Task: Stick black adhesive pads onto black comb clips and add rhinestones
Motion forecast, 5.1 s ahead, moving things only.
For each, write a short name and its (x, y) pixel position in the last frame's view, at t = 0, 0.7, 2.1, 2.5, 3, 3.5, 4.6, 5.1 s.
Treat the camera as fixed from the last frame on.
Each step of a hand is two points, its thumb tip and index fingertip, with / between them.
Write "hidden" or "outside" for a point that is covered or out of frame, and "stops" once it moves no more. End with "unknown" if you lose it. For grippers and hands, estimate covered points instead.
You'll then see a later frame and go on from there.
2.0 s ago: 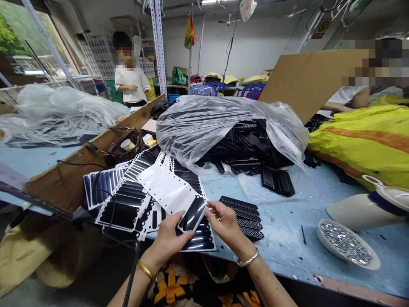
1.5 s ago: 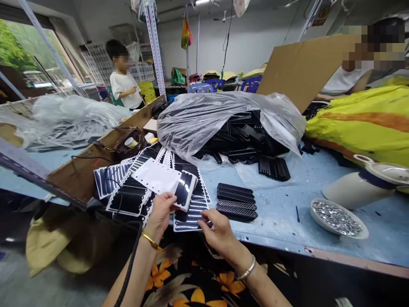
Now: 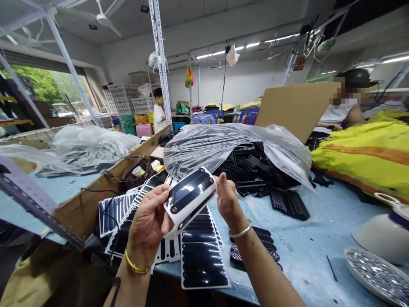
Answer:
white backing sheet with black pads: (190, 198) (190, 234) (177, 228) (186, 229) stops
black adhesive pad strip: hidden (188, 228) (235, 241) (278, 267) (259, 275) (267, 279) (255, 274) (276, 266)
black adhesive pad strip: hidden (188, 220) (184, 208) (190, 214) stops
left hand: (169, 189)/(172, 191) (181, 232)/(181, 230) (168, 211)/(169, 215) (191, 218)/(188, 221) (241, 256)/(237, 269) (233, 248)/(236, 270) (246, 263)/(239, 272) (231, 262)/(230, 258)

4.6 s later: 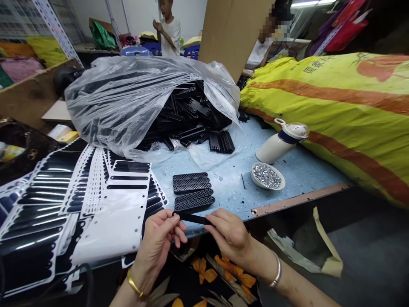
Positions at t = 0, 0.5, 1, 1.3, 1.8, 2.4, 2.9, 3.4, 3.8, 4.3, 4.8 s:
black adhesive pad strip: (193, 218) (210, 199) (206, 211) (194, 213) stops
black comb clip: (194, 205) (193, 207) (197, 215) (195, 217) (195, 216) (194, 217) stops
left hand: (184, 214)/(180, 222) (176, 211)/(175, 208) (179, 219)/(179, 217) (177, 219)/(181, 210) (178, 218)/(181, 212) (178, 219)/(181, 213) (178, 218)/(181, 213) (178, 213)/(179, 217) (178, 213)/(179, 216) (180, 210)/(178, 219) (181, 211)/(178, 220)
right hand: (211, 223)/(202, 221) (221, 202)/(218, 200) (218, 212)/(213, 211) (214, 213)/(206, 210) (211, 212)/(205, 210) (209, 213)/(203, 212) (209, 212)/(202, 212) (210, 211)/(203, 211) (210, 210)/(204, 213) (208, 213)/(204, 213) (210, 215)/(204, 211)

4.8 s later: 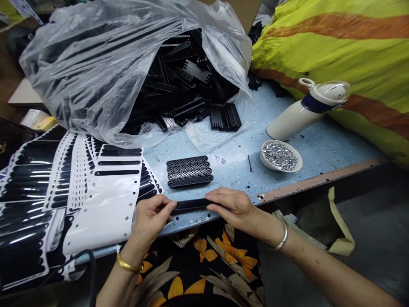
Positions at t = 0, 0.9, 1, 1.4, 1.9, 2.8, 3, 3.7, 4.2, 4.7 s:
black adhesive pad strip: (191, 205) (197, 203) (198, 204) (198, 207) (196, 206) (195, 205) (194, 207) (190, 208) (184, 210) (182, 211)
black comb clip: (191, 208) (197, 205) (198, 206) (198, 210) (196, 208) (195, 208) (194, 210) (190, 211) (184, 213) (182, 215)
left hand: (176, 202)/(174, 210) (176, 203)/(174, 210) (177, 203)/(174, 210) (176, 202)/(174, 207) (185, 206)/(183, 204) (184, 206)/(184, 204) (184, 207)/(184, 204) (184, 207)/(183, 205) (181, 207)/(179, 209) (176, 210)/(177, 202)
right hand: (209, 206)/(201, 201) (216, 200)/(210, 193) (226, 191)/(221, 188) (221, 207)/(220, 199) (209, 198)/(215, 203) (214, 194)/(219, 204) (212, 191)/(213, 200) (201, 187)/(208, 201) (194, 199)/(198, 206) (188, 199)/(196, 202)

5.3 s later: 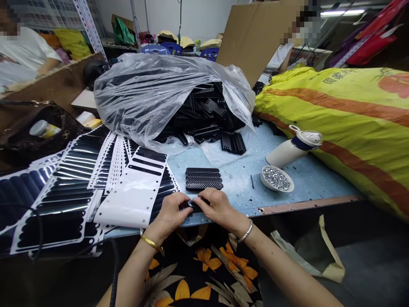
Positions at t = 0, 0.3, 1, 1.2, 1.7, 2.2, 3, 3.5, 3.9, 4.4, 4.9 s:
white backing sheet with black pads: (135, 189) (135, 189) (135, 189) (135, 189) (135, 189) (140, 188) (142, 202) (138, 178) (152, 211) (156, 219) (160, 215)
black adhesive pad strip: (199, 206) (202, 208) (202, 208) (201, 209) (210, 208) stops
black adhesive pad strip: (145, 171) (145, 171) (145, 171) (145, 171) (145, 171) (147, 169) (149, 191) (140, 153) (145, 187) (148, 199) (160, 188)
black comb clip: (199, 208) (202, 209) (202, 210) (201, 211) (210, 211) (210, 207) stops
left hand: (188, 208)/(192, 204) (188, 207)/(191, 207) (190, 199)/(191, 207) (190, 200)/(191, 207) (190, 199)/(194, 204) (132, 191)/(129, 174) (123, 182)/(126, 190) (115, 150)/(115, 143) (136, 181)/(137, 178) (139, 193)/(134, 207) (137, 191)/(133, 204)
right hand: (195, 198)/(200, 204) (190, 197)/(197, 207) (194, 201)/(197, 208) (207, 203)/(209, 209) (229, 200)/(234, 217) (184, 220)/(178, 214) (164, 220)/(139, 223) (159, 195)/(151, 194) (148, 189)/(142, 185) (148, 202)/(149, 204) (160, 191)/(160, 204)

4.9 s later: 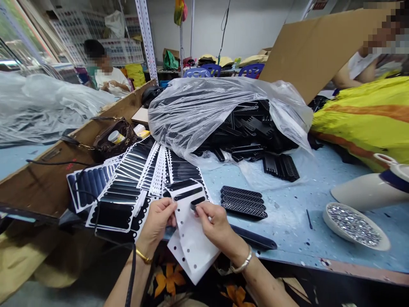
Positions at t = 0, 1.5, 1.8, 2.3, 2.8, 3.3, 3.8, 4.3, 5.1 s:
white backing sheet with black pads: (193, 230) (174, 192) stops
black adhesive pad strip: (197, 203) (253, 211) (260, 206) (251, 210) (247, 217) (245, 218) (247, 216) (245, 217) (244, 218)
left hand: (177, 201)/(172, 212) (243, 201)/(236, 206) (234, 203)/(227, 202) (224, 210)/(225, 207) (227, 213)/(230, 210) stops
right hand: (199, 206)/(198, 220) (278, 222)/(272, 213) (287, 218)/(279, 214) (271, 219)/(267, 218) (271, 225)/(265, 219) (267, 225)/(261, 218) (270, 223)/(261, 217) (267, 223)/(259, 218) (264, 224)/(255, 219)

